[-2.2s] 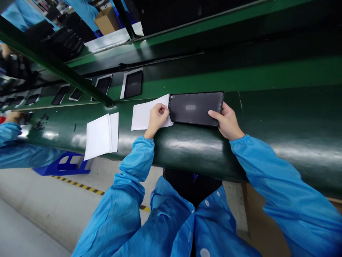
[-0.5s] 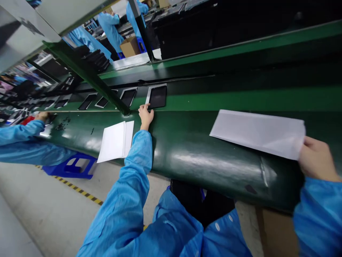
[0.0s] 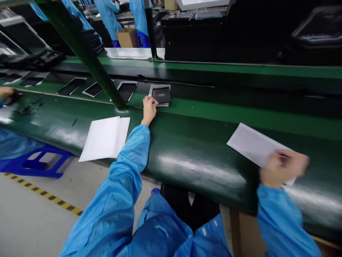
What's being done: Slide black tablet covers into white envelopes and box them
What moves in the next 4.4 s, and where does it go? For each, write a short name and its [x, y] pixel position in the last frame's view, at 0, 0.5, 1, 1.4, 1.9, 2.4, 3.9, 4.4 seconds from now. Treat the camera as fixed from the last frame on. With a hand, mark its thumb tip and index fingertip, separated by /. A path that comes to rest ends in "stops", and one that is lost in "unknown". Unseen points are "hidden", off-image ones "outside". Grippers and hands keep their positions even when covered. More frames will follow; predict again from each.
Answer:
black tablet cover: [161, 95] [209, 117] [225, 103] [224, 103] [234, 112] [250, 119] [236, 146] [236, 150]
white envelope: [156, 90] [156, 90] [167, 96] [167, 97] [184, 116] [185, 126] [206, 136] [224, 144]
left hand: [157, 102]/[156, 104] [194, 130]/[195, 129] [158, 108]/[160, 106] [165, 106]/[166, 105] [181, 128]/[178, 132] [184, 136]/[179, 138] [211, 137]/[198, 142] [225, 144]/[212, 147]
right hand: [255, 148]/[252, 149] [203, 127]/[200, 124] [212, 126]/[213, 118] [212, 127]/[210, 118] [221, 127]/[219, 121] [240, 131]/[236, 125] [218, 139]/[206, 146] [216, 140]/[219, 137]

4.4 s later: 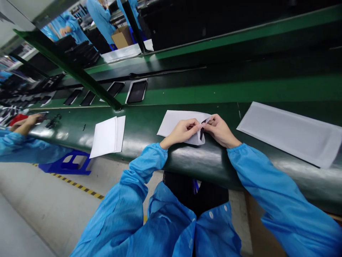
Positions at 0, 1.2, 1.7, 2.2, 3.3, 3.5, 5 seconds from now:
white envelope: [183, 126] hidden [299, 133] stops
black tablet cover: [137, 91] [137, 91] [137, 91] hidden [212, 72] [215, 71] [195, 117]
white envelope: [129, 93] [129, 93] [129, 93] [129, 93] [150, 85] [159, 98] [154, 114]
left hand: [205, 126]/[198, 132] [138, 97]/[133, 95] [140, 97]/[137, 95] unknown

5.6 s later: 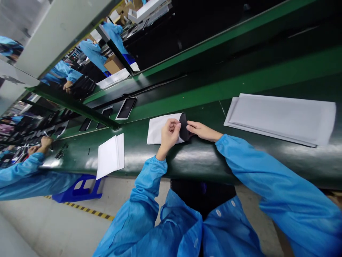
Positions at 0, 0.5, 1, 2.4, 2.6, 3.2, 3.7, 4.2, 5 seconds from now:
white envelope: [162, 128] [174, 127] [174, 125] [281, 118] stops
black tablet cover: [126, 108] [126, 108] [126, 108] [146, 104] [165, 108] [184, 116] [193, 103] [182, 116] [179, 112]
white envelope: [120, 111] [120, 111] [120, 111] [129, 113] [144, 115] [162, 119] [162, 119] [155, 126] [152, 124]
left hand: [182, 123]/[179, 124] [159, 124]/[156, 121] [158, 126]/[153, 120] [147, 110]/[147, 110] [168, 119]/[168, 119] [171, 134]/[174, 136] [164, 135]/[165, 137] [166, 131]/[169, 131] [173, 135]/[174, 134]
right hand: [183, 129]/[183, 130] [184, 129]/[188, 124] [188, 125]/[195, 117] [199, 123]/[206, 119] [173, 122]/[174, 120] [185, 122]/[186, 117] [204, 106]/[205, 109] [193, 127]/[193, 120] [191, 120]/[190, 116]

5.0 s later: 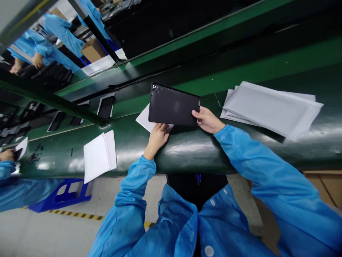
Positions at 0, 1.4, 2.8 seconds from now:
black tablet cover: [174, 106] [173, 121] [190, 120]
white envelope: [148, 119] [135, 131] [174, 121]
left hand: [169, 129]/[169, 129] [150, 121]/[149, 128] [186, 117]/[179, 125]
right hand: [189, 113]/[187, 110] [184, 118]/[184, 112] [179, 124]/[181, 127]

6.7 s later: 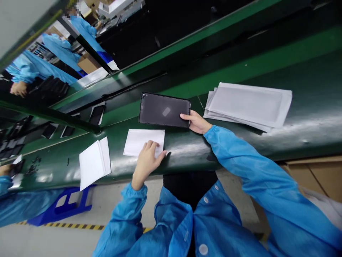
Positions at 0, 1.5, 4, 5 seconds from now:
white envelope: [143, 143] [137, 138] [249, 100] [249, 100]
black tablet cover: [97, 115] [97, 115] [116, 110] [166, 101]
left hand: [161, 151]/[158, 148] [145, 128]/[145, 129] [118, 121]/[117, 119] [157, 126]/[157, 122]
right hand: [177, 117]/[177, 113] [178, 115]/[179, 109] [189, 125]/[187, 130] [162, 114]/[165, 111]

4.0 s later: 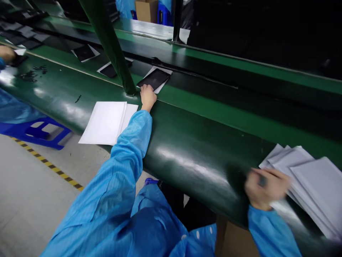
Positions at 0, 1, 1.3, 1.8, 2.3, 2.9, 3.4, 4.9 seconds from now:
black tablet cover: [154, 79] [246, 119] [273, 128] [287, 140] [279, 152] [284, 147] [268, 148] [256, 161]
white envelope: [162, 84] [162, 84] [165, 86] [161, 112] [186, 127] [180, 125] [168, 131] [196, 133]
left hand: [153, 93]/[154, 91] [205, 136]/[207, 132] [162, 103]/[162, 101] [180, 117]/[181, 119] [209, 136]/[202, 127] [181, 146]/[181, 143] [183, 137]/[184, 139] [213, 140]/[211, 139]
right hand: [245, 165]/[238, 166] [223, 130]/[221, 126] [239, 140]/[238, 131] [242, 146]/[238, 140] [240, 152]/[232, 144] [249, 146]/[241, 136] [244, 145]/[238, 135] [227, 148]/[224, 139]

